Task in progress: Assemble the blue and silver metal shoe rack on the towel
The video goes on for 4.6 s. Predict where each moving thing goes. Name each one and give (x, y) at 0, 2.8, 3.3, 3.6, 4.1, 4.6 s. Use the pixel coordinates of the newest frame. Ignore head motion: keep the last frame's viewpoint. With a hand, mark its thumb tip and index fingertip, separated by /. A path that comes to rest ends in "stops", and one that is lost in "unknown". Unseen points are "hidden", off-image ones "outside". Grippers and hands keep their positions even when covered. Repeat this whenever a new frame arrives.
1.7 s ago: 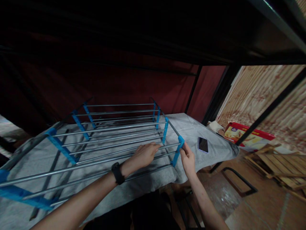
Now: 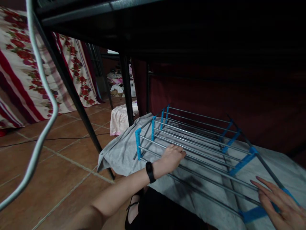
blue and silver metal shoe rack: (196, 148) (196, 150) (190, 143) (188, 141) (190, 141) (191, 141)
left hand: (182, 158)/(184, 159) (139, 137)/(139, 133) (143, 134)/(143, 129) unknown

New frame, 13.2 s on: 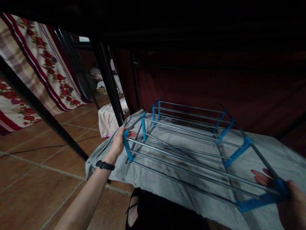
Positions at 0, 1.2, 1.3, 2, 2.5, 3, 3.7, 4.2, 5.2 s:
blue and silver metal shoe rack: (185, 141) (186, 144) (186, 145) (188, 146) (187, 146) (187, 146) (187, 146) (180, 139) (178, 138)
left hand: (124, 126)/(134, 129) (129, 164)/(130, 157) (130, 166)/(132, 157) (132, 166)/(133, 165) (132, 166)/(134, 165) (132, 166)/(134, 165) (133, 166)/(134, 162) (172, 179)/(179, 175) (174, 177)/(179, 175)
right hand: (286, 181)/(263, 172) (224, 221)/(221, 210) (208, 211)/(205, 198) (194, 192)/(190, 186) (192, 194)/(189, 187) (193, 190)/(190, 184) (192, 191)/(189, 184) (191, 185)/(188, 179) (246, 206)/(243, 205)

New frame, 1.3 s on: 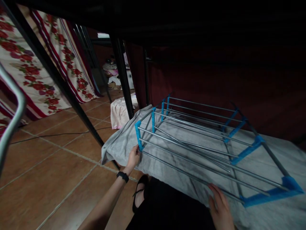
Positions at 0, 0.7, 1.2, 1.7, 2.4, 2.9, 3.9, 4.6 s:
blue and silver metal shoe rack: (194, 139) (195, 140) (195, 140) (194, 140) (194, 140) (188, 133) (186, 132) (185, 133)
left hand: (140, 154)/(141, 146) (141, 154)/(142, 153) (141, 154)/(143, 153) (142, 154)/(143, 153) (142, 154)/(143, 151) (178, 169)/(185, 166) (180, 167)/(184, 166) (178, 168)/(182, 168)
right hand: (211, 200)/(209, 188) (198, 183)/(194, 177) (197, 184)/(193, 178) (198, 181)/(195, 175) (197, 181)/(193, 175) (196, 175)/(194, 170) (250, 201)/(247, 200) (247, 204)/(242, 199)

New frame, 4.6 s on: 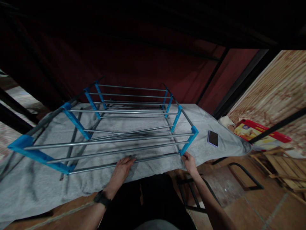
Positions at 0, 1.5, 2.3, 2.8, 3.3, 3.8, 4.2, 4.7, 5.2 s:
blue and silver metal shoe rack: (129, 125) (130, 125) (134, 128) (137, 129) (139, 130) stops
left hand: (132, 164)/(136, 160) (131, 162)/(137, 158) (100, 174)/(104, 170) (68, 179)/(70, 174) (72, 181)/(74, 174) (74, 179)/(75, 171) (74, 179)/(77, 172) stops
right hand: (183, 156)/(180, 155) (182, 161)/(182, 154) (157, 163)/(154, 160) (158, 162)/(155, 159) (159, 164)/(157, 160) stops

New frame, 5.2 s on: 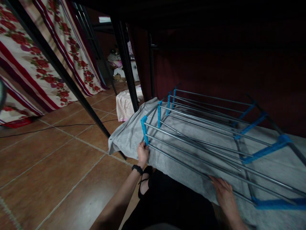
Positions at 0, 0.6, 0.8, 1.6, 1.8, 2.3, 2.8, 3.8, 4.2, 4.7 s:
blue and silver metal shoe rack: (201, 137) (201, 137) (201, 137) (200, 137) (198, 132) (195, 129) (193, 127) (190, 126) stops
left hand: (147, 148)/(149, 144) (147, 147)/(149, 145) (147, 147)/(149, 145) (147, 147)/(149, 145) (148, 147)/(149, 145) (184, 164)/(190, 160) (187, 163)/(192, 163) (185, 161)/(190, 160) (185, 162)/(190, 161) (185, 163)/(189, 163)
right hand: (214, 186)/(209, 179) (214, 185)/(209, 178) (215, 186)/(209, 178) (215, 184)/(209, 176) (213, 181)/(208, 174) (211, 176)/(209, 170) (268, 207)/(272, 206) (256, 197)/(252, 199) stops

